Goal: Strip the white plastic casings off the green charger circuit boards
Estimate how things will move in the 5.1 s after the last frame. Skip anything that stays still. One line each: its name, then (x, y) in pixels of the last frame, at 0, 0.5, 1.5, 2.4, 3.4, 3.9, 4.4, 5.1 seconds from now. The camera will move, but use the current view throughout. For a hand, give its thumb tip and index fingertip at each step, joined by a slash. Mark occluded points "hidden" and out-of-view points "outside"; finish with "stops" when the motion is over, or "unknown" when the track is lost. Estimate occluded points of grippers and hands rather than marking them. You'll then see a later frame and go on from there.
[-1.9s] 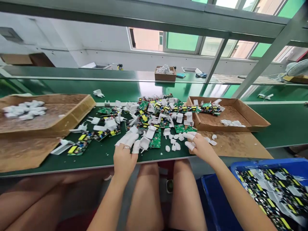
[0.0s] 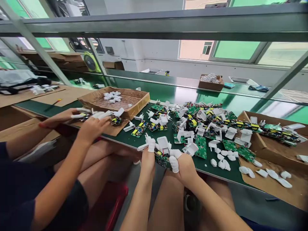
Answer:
green charger board with white plug casing: (161, 158) (152, 131) (147, 112) hidden hidden hidden hidden hidden
green charger board with white casing: (169, 163) (163, 134) (155, 115) hidden hidden hidden hidden hidden
green charger board with white casing: hidden hidden hidden hidden hidden (192, 124) (184, 110) (167, 126)
left hand: (155, 138)/(158, 148) (151, 127)/(149, 127) (141, 110)/(139, 110) (142, 119)/(140, 117) (148, 124)/(147, 121) (173, 125)/(174, 121) (170, 102)/(173, 104) (161, 115)/(165, 122)
right hand: (172, 157)/(166, 158) (159, 125)/(165, 131) (153, 113)/(159, 112) (171, 99)/(169, 100) (176, 101)/(175, 92) (199, 125)/(191, 121) (190, 100)/(191, 106) (175, 111)/(179, 124)

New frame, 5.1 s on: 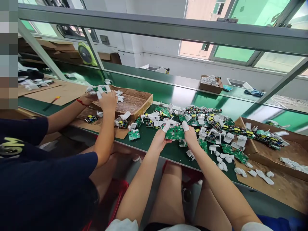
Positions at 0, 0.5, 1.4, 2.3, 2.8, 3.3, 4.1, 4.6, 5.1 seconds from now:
green charger board with white casing: (175, 133) (160, 119) hidden hidden hidden hidden hidden hidden hidden
charger board with yellow transformer and white plug: hidden hidden (164, 120) (157, 128) (150, 133) (151, 138) (158, 137) (145, 130) (156, 124)
charger board with yellow transformer and white plug: hidden hidden (209, 111) (182, 127) (174, 129) (174, 134) (171, 134) (176, 126) hidden
left hand: (170, 123)/(172, 128) (161, 119)/(155, 117) (174, 122)/(170, 116) (163, 128)/(157, 125) (158, 131)/(150, 132) (155, 134)/(150, 134) (161, 130)/(159, 132) (148, 118)/(146, 121) (165, 127)/(162, 122)
right hand: (184, 120)/(186, 131) (167, 111)/(169, 116) (209, 110)/(211, 111) (178, 127)/(187, 127) (171, 129)/(177, 128) (177, 132)/(179, 127) (168, 130)/(168, 125) (172, 117)/(174, 120) (195, 127)/(192, 126)

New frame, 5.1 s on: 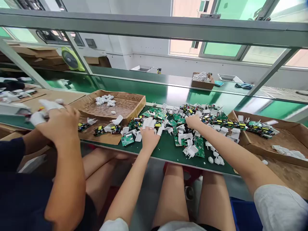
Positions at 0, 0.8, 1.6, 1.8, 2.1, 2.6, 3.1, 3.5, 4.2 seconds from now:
bunch of green charger boards with white casings: (180, 119) (184, 113) (162, 123) (159, 129) (156, 127) (154, 113) hidden hidden hidden
charger boards with yellow transformers: hidden hidden hidden hidden hidden hidden (209, 127) (209, 121) (172, 138)
left hand: (159, 128)/(155, 123) (175, 110)/(173, 109) (142, 120)/(143, 122) (158, 128)/(154, 124) (158, 128)/(150, 124) (157, 118)/(147, 111) (186, 135)/(184, 129) (188, 139)/(185, 132) (168, 136)/(163, 132)
right hand: (190, 125)/(187, 124) (191, 110)/(195, 103) (170, 121)/(171, 123) (161, 128)/(167, 128) (163, 128)/(164, 127) (164, 116)/(163, 111) (212, 128)/(210, 126) (209, 122)/(211, 120) (175, 137)/(176, 133)

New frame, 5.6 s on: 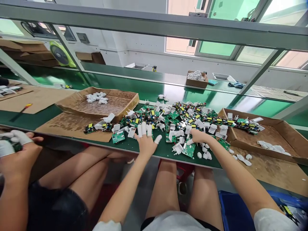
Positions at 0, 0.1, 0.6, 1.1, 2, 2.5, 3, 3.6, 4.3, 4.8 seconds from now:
green charger board with white plug casing: (189, 138) (190, 137) (177, 142) (163, 141) (157, 121) hidden hidden hidden hidden hidden
green charger board with yellow transformer: hidden hidden hidden hidden (143, 125) (144, 121) (211, 168) (211, 166) (209, 167) (206, 165)
left hand: (159, 135)/(152, 127) (163, 143)/(158, 135) (170, 140)/(166, 135) (153, 132)/(154, 135) (150, 121)/(143, 119) (146, 116)/(147, 110) (207, 159)/(205, 153) (213, 166)/(205, 152) (208, 163)/(204, 154) (208, 162)/(202, 151)
right hand: (194, 140)/(191, 138) (195, 138)/(193, 136) (179, 137)/(180, 132) (169, 131)/(169, 138) (166, 118)/(166, 117) (248, 159)/(244, 153) (231, 164)/(229, 157) (215, 174)/(216, 156) (213, 171)/(209, 158) (220, 168)/(205, 157)

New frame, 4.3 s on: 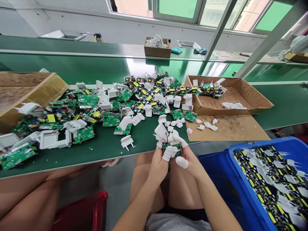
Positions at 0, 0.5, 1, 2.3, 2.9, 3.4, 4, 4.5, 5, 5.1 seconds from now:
green charger board with yellow transformer: (172, 150) (169, 149) (170, 148) (164, 142) (167, 141) (165, 148) (145, 129) (146, 57) (113, 64) (113, 64)
left hand: (170, 145)/(168, 134) (171, 144)/(165, 132) (164, 144)/(162, 134) (171, 145)/(167, 137) (161, 144)/(161, 133) (159, 142)/(159, 136) (152, 130)/(155, 128) (133, 141)/(134, 136) (121, 127)/(117, 124) (126, 128)/(121, 124)
right hand: (174, 155)/(171, 139) (184, 147)/(169, 137) (166, 150)/(167, 135) (179, 142)/(172, 130) (165, 150)/(173, 129) (165, 152)/(170, 132) (155, 139)/(151, 114) (149, 64)/(154, 55) (154, 115)/(151, 114) (159, 117)/(158, 116)

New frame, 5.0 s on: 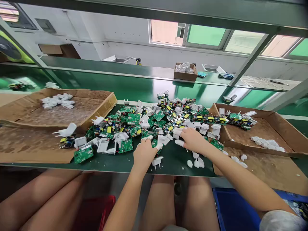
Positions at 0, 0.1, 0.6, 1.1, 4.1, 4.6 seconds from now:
small green charger board with white casing: (154, 144) (153, 142) (160, 145) (192, 163) hidden hidden
left hand: (154, 146)/(150, 141) (157, 147)/(153, 142) (166, 151)/(156, 145) (189, 152)/(193, 155) unknown
right hand: (183, 140)/(180, 139) (187, 143)/(185, 141) (208, 157)/(210, 157) (203, 170)/(200, 162) unknown

